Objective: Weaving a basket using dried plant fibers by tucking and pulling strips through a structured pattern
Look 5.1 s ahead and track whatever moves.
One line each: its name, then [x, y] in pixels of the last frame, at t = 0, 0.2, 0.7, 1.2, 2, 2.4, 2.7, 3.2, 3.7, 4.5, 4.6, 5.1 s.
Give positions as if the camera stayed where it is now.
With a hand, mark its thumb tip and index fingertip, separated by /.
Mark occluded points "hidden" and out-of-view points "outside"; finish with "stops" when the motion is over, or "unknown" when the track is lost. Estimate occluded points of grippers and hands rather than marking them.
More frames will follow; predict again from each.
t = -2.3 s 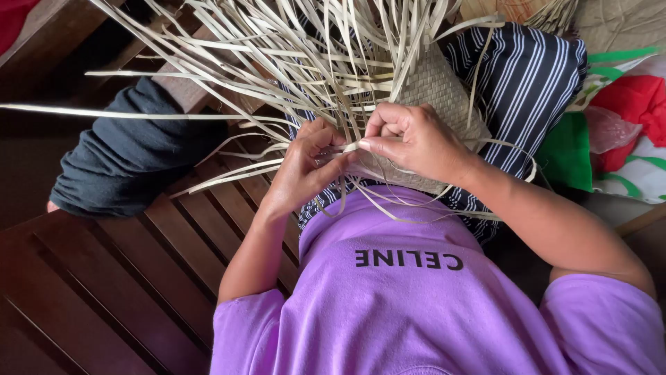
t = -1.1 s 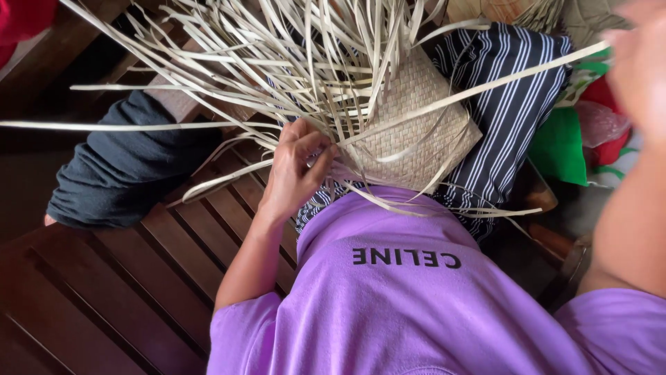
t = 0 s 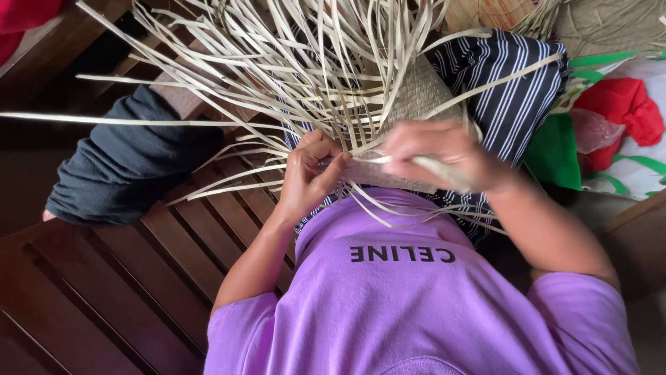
partly woven straw basket: [401, 115] [402, 122] [408, 118] [409, 121] [414, 121] [416, 119] [415, 121] [420, 124] [426, 116] [429, 131] [429, 129] [420, 126]
left hand: [347, 156]/[341, 167] [347, 155]/[342, 170] [347, 159]/[346, 161] [347, 161]/[348, 167] [358, 153]/[356, 164] [352, 151]/[345, 160] [352, 156]/[337, 165] [368, 154]/[360, 162] [363, 149]/[364, 163] [381, 160]/[372, 167] [375, 157]/[367, 168] [373, 149]/[365, 164]
right hand: [396, 173]/[393, 171] [474, 168]/[469, 66] [343, 154]/[352, 148] [358, 182]/[351, 178] [359, 139]/[358, 137] [358, 151]/[363, 149] [369, 174]/[363, 173] [366, 125]/[367, 101] [367, 152]/[376, 147] [371, 127]/[382, 128] [373, 131]/[393, 131] [378, 142]/[389, 135]

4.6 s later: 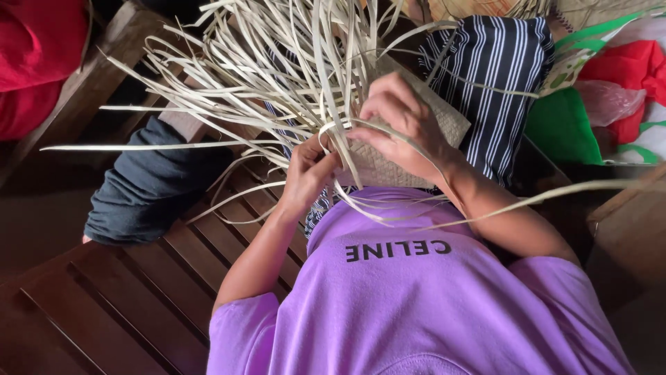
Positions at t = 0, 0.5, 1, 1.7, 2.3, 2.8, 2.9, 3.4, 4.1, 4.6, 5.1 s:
partly woven straw basket: [399, 120] [394, 118] [389, 119] [398, 122] [394, 130] [390, 123] [392, 121] [377, 127] [372, 127] [374, 133] [370, 130]
left hand: [352, 153]/[347, 165] [351, 146]/[346, 161] [364, 150]/[357, 151] [366, 150]/[346, 169] [359, 148]/[358, 165] [363, 140]/[347, 168] [364, 143]/[349, 169] [356, 136]/[344, 163] [332, 130]/[339, 157] [335, 172]/[335, 169] [320, 168]/[325, 170]
right hand: [347, 130]/[365, 127] [361, 140]/[369, 132] [353, 147]/[363, 131] [348, 198]/[349, 179] [567, 77]/[611, 28] [370, 136]/[381, 135] [373, 134]/[383, 139] [375, 157]/[370, 130] [349, 181]/[338, 153] [329, 142]/[327, 140] [340, 151]/[334, 151]

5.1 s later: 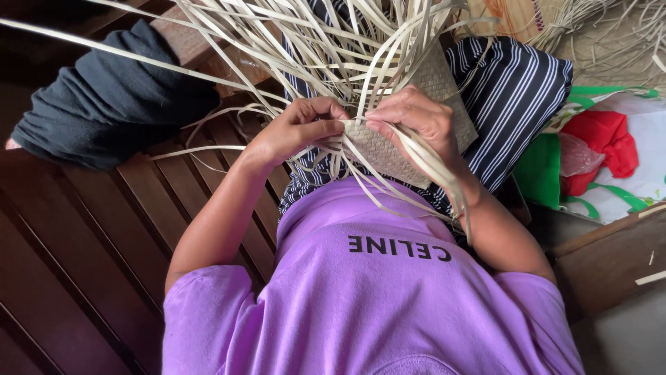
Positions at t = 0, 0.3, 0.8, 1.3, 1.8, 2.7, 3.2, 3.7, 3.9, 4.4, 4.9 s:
partly woven straw basket: [409, 109] [415, 110] [445, 138] [470, 146] [512, 75] [575, 122] [535, 96] [584, 49] [588, 47] [572, 46] [558, 56]
left hand: [348, 134]/[350, 138] [344, 133]/[349, 137] [401, 151]/[383, 163] [439, 168]/[430, 147] [450, 103]/[437, 99] [529, 118]/[548, 93] [535, 75]/[517, 62] [493, 92]/[480, 87] [483, 107]/[476, 102] [485, 52]/[474, 63] [476, 68]/[470, 79]
right hand: [372, 122]/[367, 120] [360, 162]/[350, 155] [392, 213]/[377, 199] [527, 154]/[510, 147] [497, 103]/[498, 93] [529, 106]/[539, 102] outside/[641, 2] outside outside [501, 75]/[499, 66] [472, 101]/[480, 89]

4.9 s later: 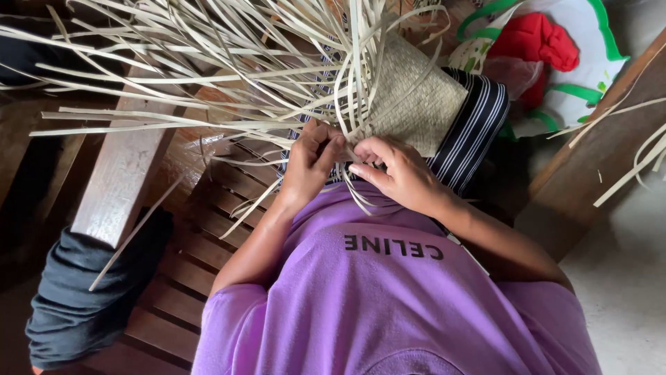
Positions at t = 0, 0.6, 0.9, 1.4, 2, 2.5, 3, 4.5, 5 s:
left hand: [340, 140]/[342, 147] [337, 150]/[339, 150] [334, 151]/[336, 148] [332, 141]/[330, 140] [325, 135]/[326, 145] [328, 134]/[327, 138] [329, 134]/[330, 138] [342, 147]/[340, 146] [337, 138]/[345, 141]
right hand: [352, 168]/[355, 152] [348, 148]/[337, 149] [339, 138]/[336, 137] [355, 129]/[352, 127] [489, 27]/[493, 30] [350, 112]/[348, 113] [357, 127]/[345, 123] [335, 128]/[341, 131] [350, 132]/[343, 129]

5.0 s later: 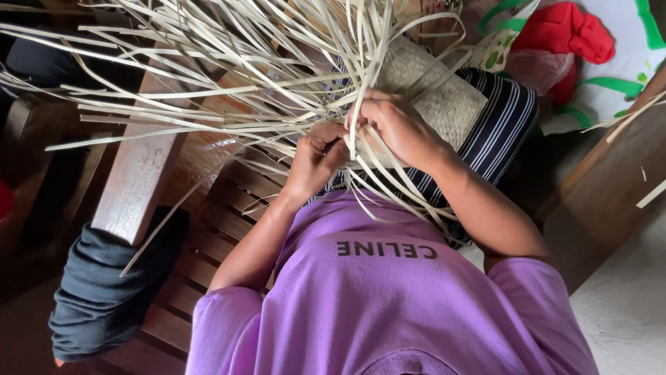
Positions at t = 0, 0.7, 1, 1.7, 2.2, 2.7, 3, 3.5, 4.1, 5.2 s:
partly woven straw basket: [414, 99] [420, 101] [418, 100] [419, 102] [425, 108] [418, 104] [422, 107] [418, 110] [413, 117] [430, 108]
left hand: [349, 136]/[356, 139] [352, 135]/[356, 140] [352, 138]/[354, 138] [346, 137]/[356, 143] [364, 137]/[362, 144] [361, 129]/[363, 140] [370, 137]/[373, 141] [377, 115]/[375, 130] [377, 111]/[374, 123] [375, 128]/[372, 120]
right hand: [362, 131]/[356, 128] [357, 151]/[362, 149] [354, 126]/[361, 128] [370, 142]/[368, 145] [377, 158]/[372, 157] [364, 112]/[374, 109] [369, 127]/[380, 122] [374, 178]/[376, 135] outside [376, 125]/[372, 113]

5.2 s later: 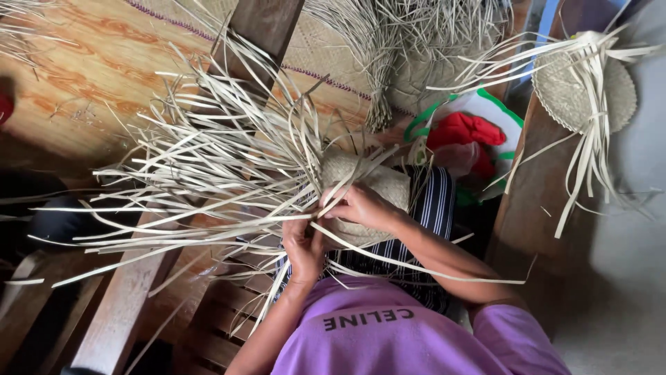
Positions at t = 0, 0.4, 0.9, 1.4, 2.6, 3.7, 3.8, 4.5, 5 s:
partly woven straw basket: [359, 196] [355, 197] [352, 194] [345, 192] [338, 195] [360, 201] [361, 200] [354, 188] [342, 199]
left hand: [323, 218]/[319, 213] [315, 215]/[317, 197] [300, 166]/[317, 175] unknown
right hand: [323, 215]/[318, 207] [307, 219]/[318, 215] [369, 95]/[353, 80] [326, 200]/[315, 193] [313, 259]/[304, 244] [389, 198]/[403, 190] [389, 198]/[403, 190] [335, 229]/[331, 230] [319, 223]/[317, 223]

